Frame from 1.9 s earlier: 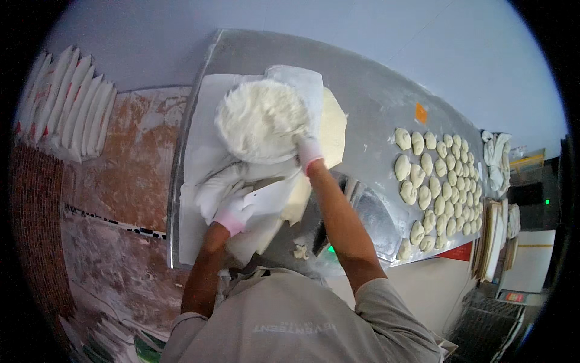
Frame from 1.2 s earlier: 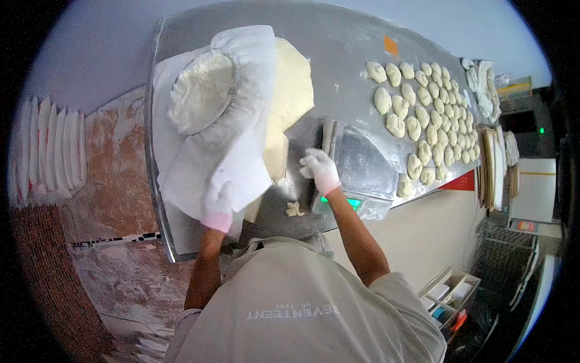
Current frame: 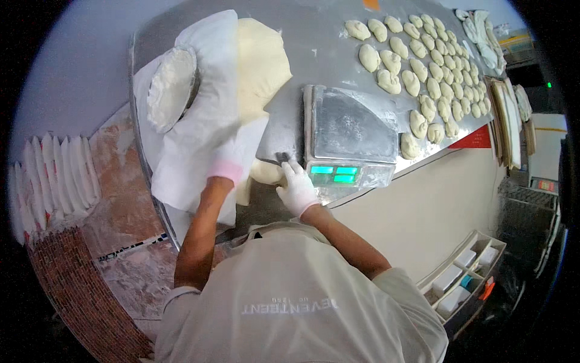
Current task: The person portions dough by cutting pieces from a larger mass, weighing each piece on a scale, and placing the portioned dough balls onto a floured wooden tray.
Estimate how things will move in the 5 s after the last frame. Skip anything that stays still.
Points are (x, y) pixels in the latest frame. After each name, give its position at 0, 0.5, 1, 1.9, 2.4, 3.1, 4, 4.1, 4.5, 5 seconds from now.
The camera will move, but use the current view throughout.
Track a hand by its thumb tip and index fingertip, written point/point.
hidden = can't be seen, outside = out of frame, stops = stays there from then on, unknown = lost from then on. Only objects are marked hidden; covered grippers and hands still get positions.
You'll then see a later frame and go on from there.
white plastic dough scraper: (248, 141) (234, 141) (257, 175) (280, 202) (240, 171) (272, 203) (264, 191) (257, 191) (249, 181) (238, 172)
dough portion: (266, 172) (315, 144) (361, 131) stops
small dough scrap: (288, 183) (288, 183) (288, 183) (300, 195) hidden hidden hidden hidden hidden hidden
left hand: (231, 138)/(226, 140) (199, 144)/(204, 135) (234, 174)/(232, 173) (261, 196)/(260, 193) (226, 166)/(220, 165) (251, 198)/(250, 197) (238, 192)/(236, 185) (235, 192)/(233, 186) (228, 177)/(224, 174) (218, 167)/(214, 168)
right hand: (270, 188)/(270, 168) (307, 144)/(306, 124) (343, 160)/(345, 141) (283, 198)/(286, 190) (356, 136)/(358, 125) (274, 198)/(280, 185) (352, 149)/(359, 130) (362, 162)/(368, 147) (319, 207)/(316, 195) (278, 189)/(277, 173)

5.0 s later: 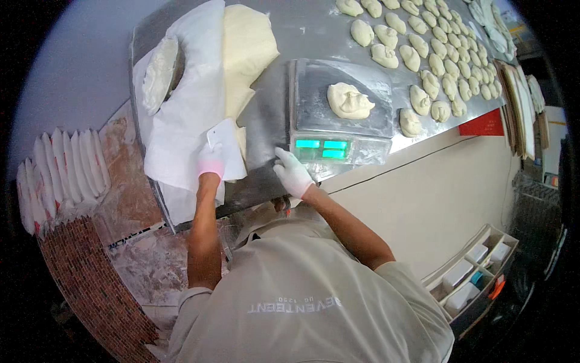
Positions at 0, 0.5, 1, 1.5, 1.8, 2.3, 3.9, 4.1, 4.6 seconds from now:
white plastic dough scraper: (227, 149) (243, 148) (239, 148) (251, 143) (271, 110) (391, 125) (186, 167) (210, 157) (199, 155)
dough portion: (350, 101) (350, 101) (350, 101) (350, 101) (350, 101) (398, 132) (317, 8) stops
left hand: (206, 144)/(204, 145) (221, 146)/(218, 146) (210, 146)/(210, 141) (224, 134)/(225, 133) (252, 100)/(244, 101) (372, 113)/(363, 110) (160, 164)/(162, 159) (176, 158)/(182, 153) (180, 151)/(182, 145)
right hand: (266, 165)/(265, 150) (246, 139)/(249, 132) (343, 107)/(343, 92) (384, 152)/(391, 140) (391, 137)/(394, 125) (386, 128)/(393, 118) (165, 70)/(164, 62) (299, 89)/(302, 83) (283, 139)/(285, 119)

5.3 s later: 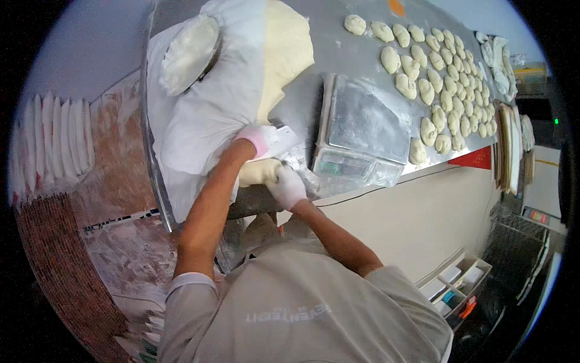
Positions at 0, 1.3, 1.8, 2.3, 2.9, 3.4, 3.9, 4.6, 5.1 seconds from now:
white plastic dough scraper: (279, 142) (267, 159) (232, 182) (228, 176) (257, 177) (265, 161) (300, 159) (372, 140) (269, 169)
dough portion: (259, 172) (369, 130) stops
small dough strip: hidden hidden (249, 171) (249, 171) (302, 171) (374, 131) (374, 131) hidden hidden
left hand: (258, 132)/(252, 130) (236, 152)/(239, 150) (215, 174)/(212, 169) (212, 169)/(206, 164) (229, 185)/(233, 175) (236, 158)/(236, 152) (277, 152)/(276, 143) (368, 139)/(359, 134) (251, 160)/(246, 155)
right hand: (255, 180)/(262, 172) (378, 153)/(388, 136) (311, 195)/(306, 187) (278, 194)/(274, 187) (302, 172)/(298, 160) (377, 150)/(381, 135) (357, 191)/(357, 179) (366, 172)/(363, 162) (309, 188)/(305, 182)

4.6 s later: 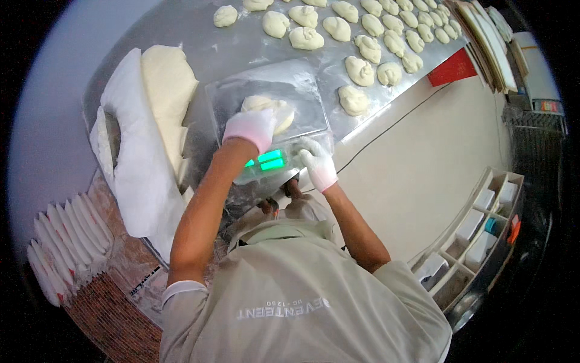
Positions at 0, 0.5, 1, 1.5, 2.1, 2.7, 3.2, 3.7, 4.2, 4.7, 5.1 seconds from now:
white plastic dough scraper: (265, 121) (189, 194) (200, 184) (290, 116) (151, 139) (185, 52) (161, 93) (175, 50) (171, 150) (206, 161) (248, 124)
dough portion: (272, 113) (272, 113) (272, 113) (324, 99) (242, 28) stops
dough portion: hidden hidden hidden hidden hidden (187, 93) (187, 85) (216, 33) (248, 113) (253, 109) (253, 109)
left hand: (255, 124)/(248, 122) (167, 196)/(168, 192) (172, 186)/(173, 180) (260, 112)/(257, 108) (130, 144)/(131, 138) (176, 53)/(175, 60) (147, 86)/(149, 89) (158, 69)/(158, 70) (141, 158)/(148, 154) (180, 165)/(181, 159) (224, 133)/(219, 130)
right hand: (288, 151)/(283, 142) (237, 193)/(235, 187) (281, 152)/(283, 133) (298, 98)/(306, 81) (210, 46)/(213, 31) (180, 86)/(183, 80) (187, 79)/(189, 66) (215, 48)/(204, 36) (245, 125)/(235, 103) (299, 155)/(295, 144) (286, 155)/(279, 146)

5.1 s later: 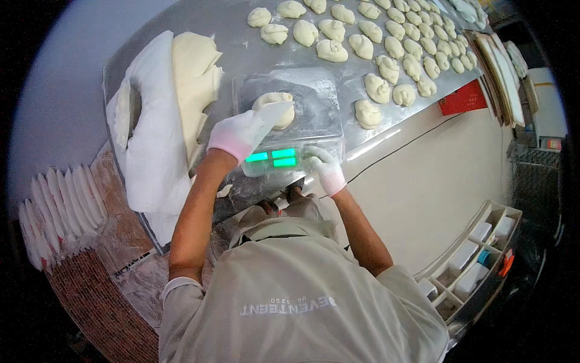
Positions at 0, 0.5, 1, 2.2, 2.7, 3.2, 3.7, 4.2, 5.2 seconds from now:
white plastic dough scraper: (271, 120) (290, 111) (294, 108) (248, 156) (293, 128) (188, 175) (241, 145) (265, 130) (216, 148)
left hand: (248, 124)/(243, 122) (269, 116)/(264, 115) (277, 108)/(271, 108) (224, 151)/(222, 144) (277, 113)/(274, 110) (161, 176)/(162, 170) (212, 153)/(211, 148) (250, 124)/(248, 123) (188, 140)/(192, 135)
right hand: (299, 157)/(293, 148) (295, 155)/(291, 146) (288, 154)/(285, 146) (299, 150)/(296, 138) (303, 124)/(306, 119) (228, 191)/(220, 186) (262, 180)/(257, 173) (279, 154)/(274, 152) (292, 137)/(297, 115)

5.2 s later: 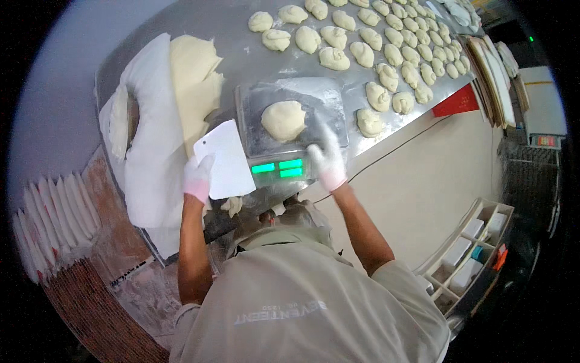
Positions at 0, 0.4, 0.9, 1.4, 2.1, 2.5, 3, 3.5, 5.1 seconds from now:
white plastic dough scraper: (224, 161) (322, 130) (214, 135) (175, 82) (194, 76) (191, 107) (171, 100) (188, 162) (256, 171)
dough portion: (283, 120) (337, 120) (348, 85) stops
dough portion: hidden hidden hidden (194, 94) (190, 112) (199, 104) (215, 60) (283, 116) (289, 119)
left hand: (195, 153)/(197, 147) (299, 118)/(293, 112) (184, 133)/(184, 126) (165, 77)/(165, 77) (183, 80)/(183, 82) (177, 111)/(178, 114) (144, 119)/(148, 115) (153, 165)/(158, 161) (234, 167)/(235, 162)
right hand: (300, 148)/(304, 126) (323, 117)/(335, 98) (346, 83)/(355, 76) (216, 75)/(222, 59) (196, 122)/(202, 109) (198, 108)/(203, 93) (221, 58)/(218, 45) (282, 121)/(283, 100) (290, 168)/(287, 159)

